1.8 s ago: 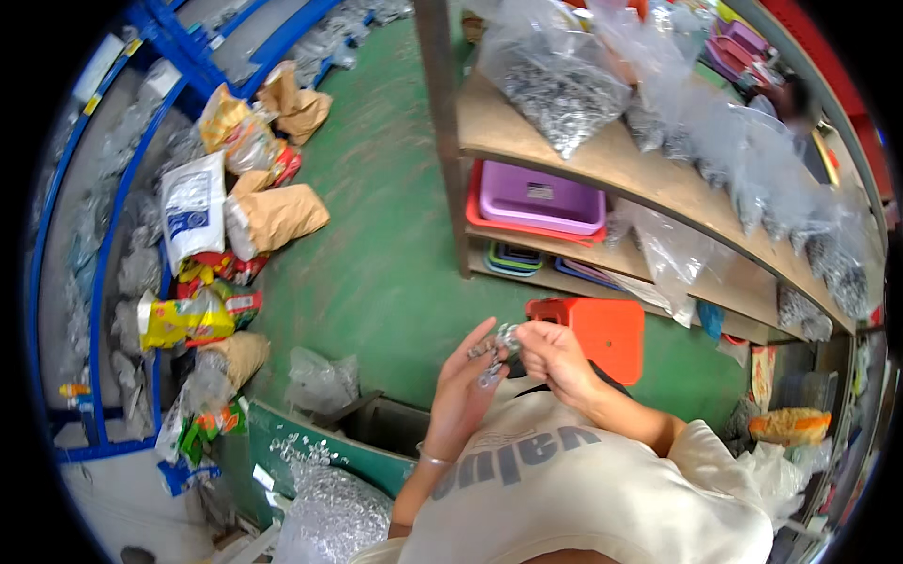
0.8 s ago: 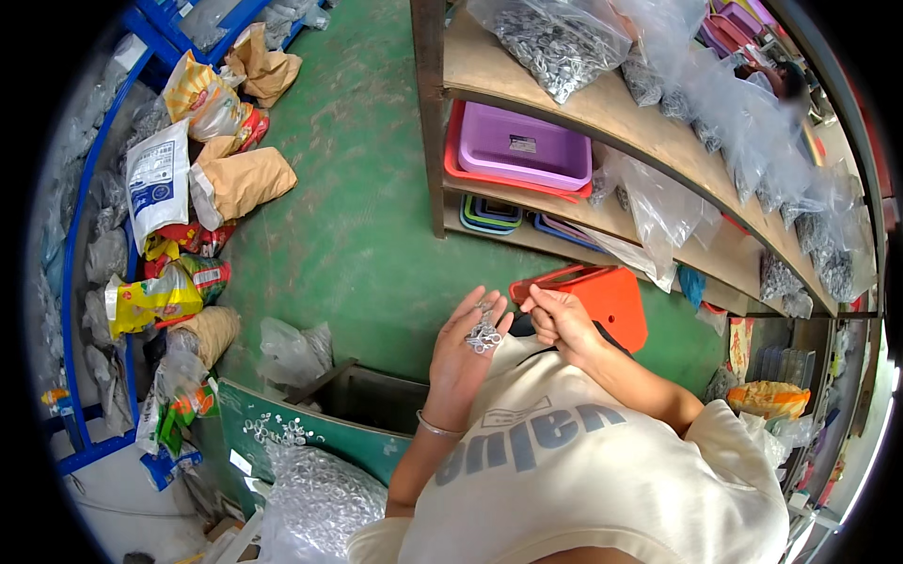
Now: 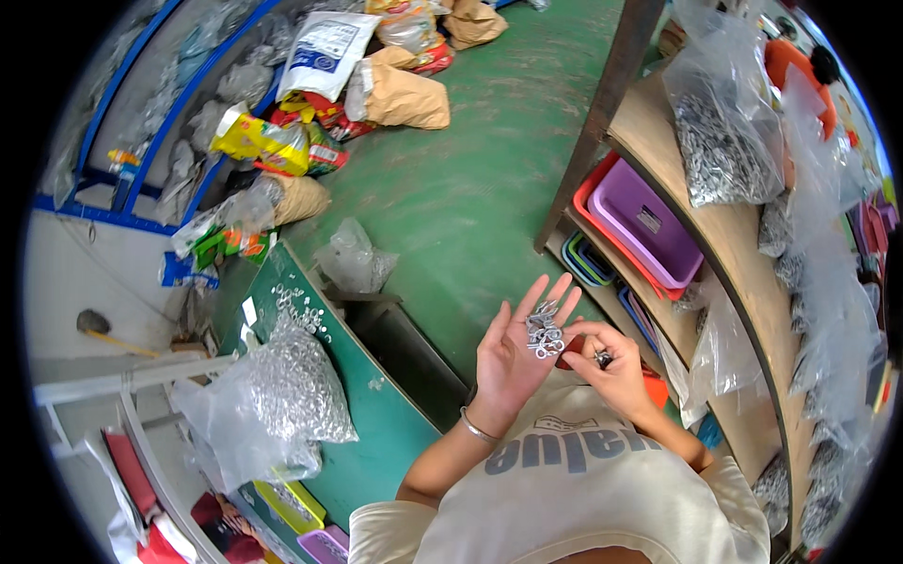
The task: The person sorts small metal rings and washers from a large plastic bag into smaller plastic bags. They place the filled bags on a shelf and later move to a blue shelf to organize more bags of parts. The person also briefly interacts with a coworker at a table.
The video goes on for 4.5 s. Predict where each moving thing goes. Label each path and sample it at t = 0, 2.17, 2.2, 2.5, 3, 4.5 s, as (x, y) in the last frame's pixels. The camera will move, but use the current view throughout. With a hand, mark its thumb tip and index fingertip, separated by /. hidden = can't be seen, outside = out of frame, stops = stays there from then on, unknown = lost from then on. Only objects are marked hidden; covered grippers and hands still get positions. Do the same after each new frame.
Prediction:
bunch of small metal rings: (543, 331) (384, 23) (387, 18) outside outside outside
left hand: (509, 300)/(549, 275) (378, 16)/(387, 11) (382, 12)/(391, 7) outside outside outside
right hand: (569, 355)/(570, 330) (399, 18)/(400, 23) (403, 14)/(404, 19) outside outside outside

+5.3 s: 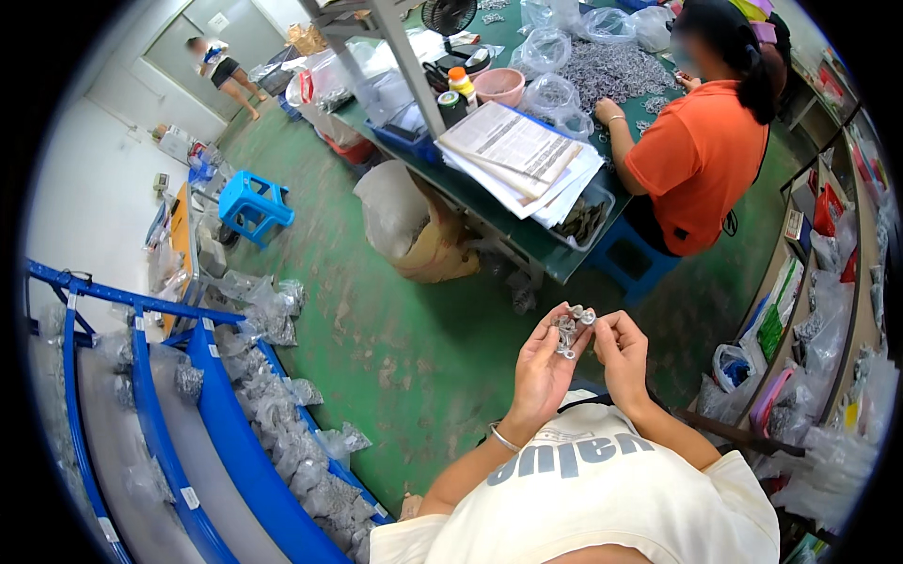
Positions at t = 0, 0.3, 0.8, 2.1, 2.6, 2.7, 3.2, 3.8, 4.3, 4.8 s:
bunch of small metal rings: (570, 329) (570, 276) (538, 203) (503, 185) (518, 178) (527, 173) (568, 155) (550, 171) (531, 173) (531, 173)
left hand: (555, 328)/(568, 307) (558, 263)/(566, 249) (523, 187)/(534, 181) (497, 178)/(504, 174) (508, 165)/(520, 164) (520, 160)/(533, 160) (566, 146)/(575, 144) (548, 167)/(559, 160) (535, 178)/(553, 155) (498, 176)/(509, 173)
right hand: (596, 326)/(593, 335) (588, 287)/(588, 296) (540, 221)/(546, 224) (531, 171)/(537, 176) (550, 196)/(547, 201) (559, 208)/(554, 217) (581, 216)/(579, 221) (571, 211)/(569, 215) (563, 224)/(563, 229) (571, 209)/(562, 207)

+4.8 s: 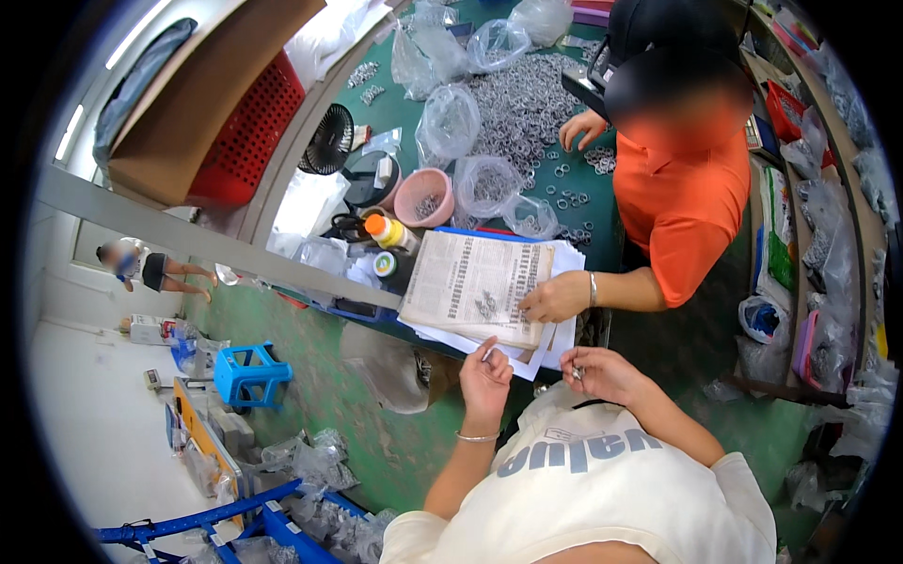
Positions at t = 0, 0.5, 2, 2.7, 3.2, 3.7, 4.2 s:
few small shiny metal fittings: (577, 372) (563, 366) (563, 371) (558, 365) (555, 359) (532, 333) (519, 241)
left hand: (484, 350)/(493, 340) (563, 378)/(557, 360) (553, 380)/(551, 367) (552, 371)/(548, 360) (542, 357)/(537, 353) (509, 350)/(515, 346) (519, 358)/(522, 350)
right hand: (576, 361)/(566, 362) (586, 336)/(553, 342) (571, 360)/(557, 358) (573, 358)/(546, 350) (569, 348)/(547, 344) (543, 321)/(521, 314) (528, 234)/(507, 226)

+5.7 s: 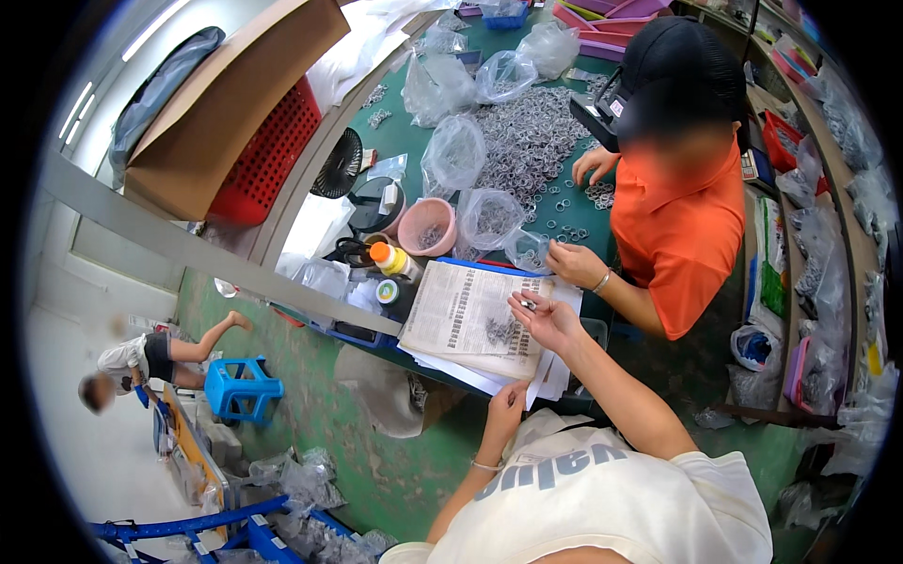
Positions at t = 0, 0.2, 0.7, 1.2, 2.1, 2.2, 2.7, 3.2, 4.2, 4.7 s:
few small shiny metal fittings: (529, 305) (532, 313) (536, 313) hidden hidden hidden hidden (544, 360) hidden hidden
left hand: (525, 392)/(527, 386) (525, 392)/(527, 385) (524, 392)/(527, 385) (524, 392)/(527, 385) (524, 396)/(528, 388) (524, 395)/(528, 388) (525, 394)/(529, 387) (513, 385)/(513, 375) (592, 404)/(590, 391) (694, 392)/(693, 379)
right hand: (535, 303)/(521, 291) (533, 321)/(526, 303) (539, 313)/(529, 304) (551, 298)/(531, 297) (559, 297)/(536, 297) (558, 297)/(536, 298) (561, 297)/(534, 299) (543, 349)/(530, 349) (594, 383)/(581, 377) (689, 375)/(676, 371)

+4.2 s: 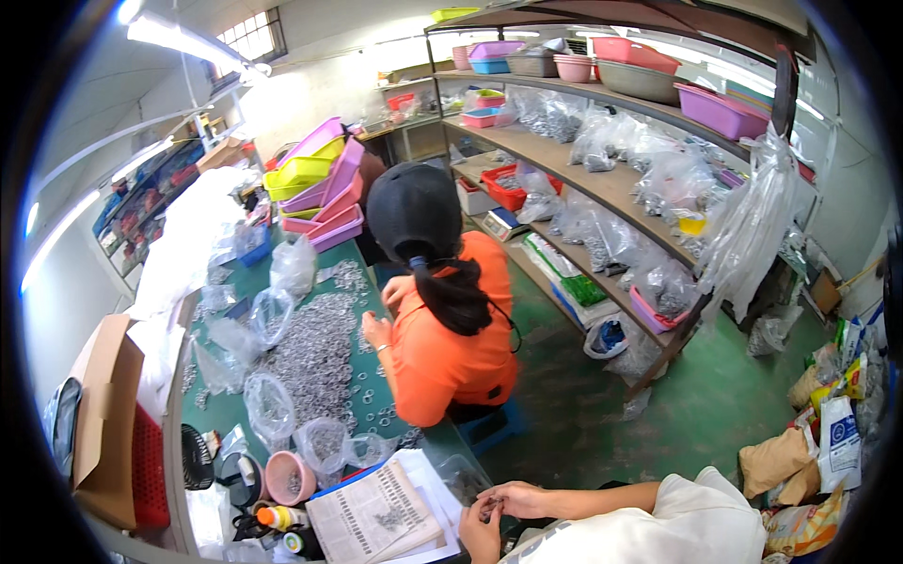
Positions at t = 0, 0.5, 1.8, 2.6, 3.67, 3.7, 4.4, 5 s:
left hand: (499, 508)/(488, 502) (565, 429)/(553, 424) (565, 258)/(563, 253) (542, 242)/(539, 238) (490, 189)/(488, 190) (489, 188)/(488, 189) (471, 159)/(471, 158) (477, 149)/(479, 149)
right hand: (489, 495)/(477, 499) (550, 424)/(537, 432) (567, 259)/(557, 261) (546, 245)/(542, 246) (491, 191)/(489, 194) (490, 189)/(489, 192) (480, 156)/(477, 157) (514, 118)/(519, 120)

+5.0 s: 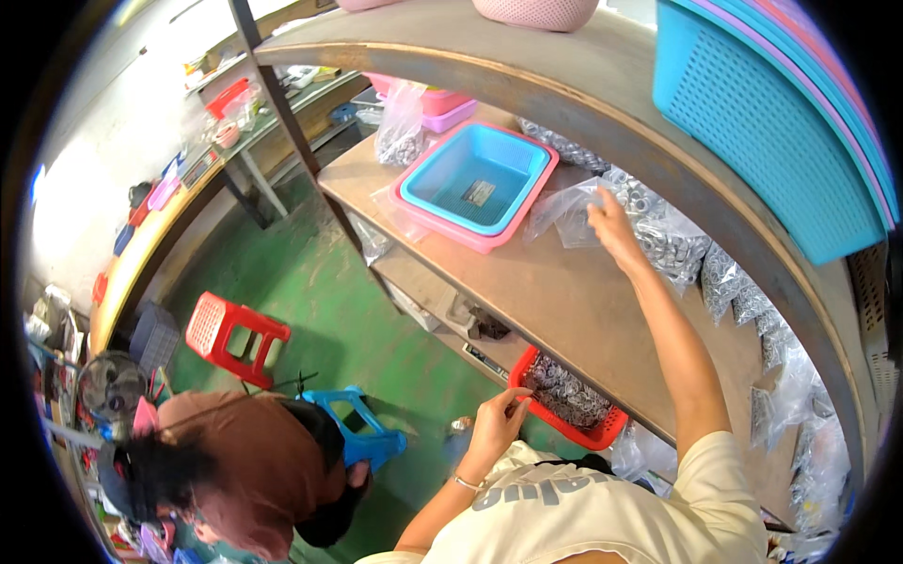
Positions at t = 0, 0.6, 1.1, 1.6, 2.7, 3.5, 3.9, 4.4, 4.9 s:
small clear plastic bag of metal parts: (569, 211) (637, 345) (677, 555) outside outside (663, 548) (589, 273) (576, 231) (576, 231)
left hand: (527, 401)/(525, 392) (585, 361)/(597, 388) (664, 484)/(671, 502) (661, 561)/outside outside (616, 559)/(623, 553) (565, 296)/(575, 295) (536, 261)/(528, 243) (554, 247)/(557, 243)
right hand: (588, 207)/(590, 200) (667, 312)/(662, 309) outside outside outside (729, 531)/(712, 534) (703, 428)/(693, 415) (604, 441)/(593, 437) (573, 403)/(563, 398)

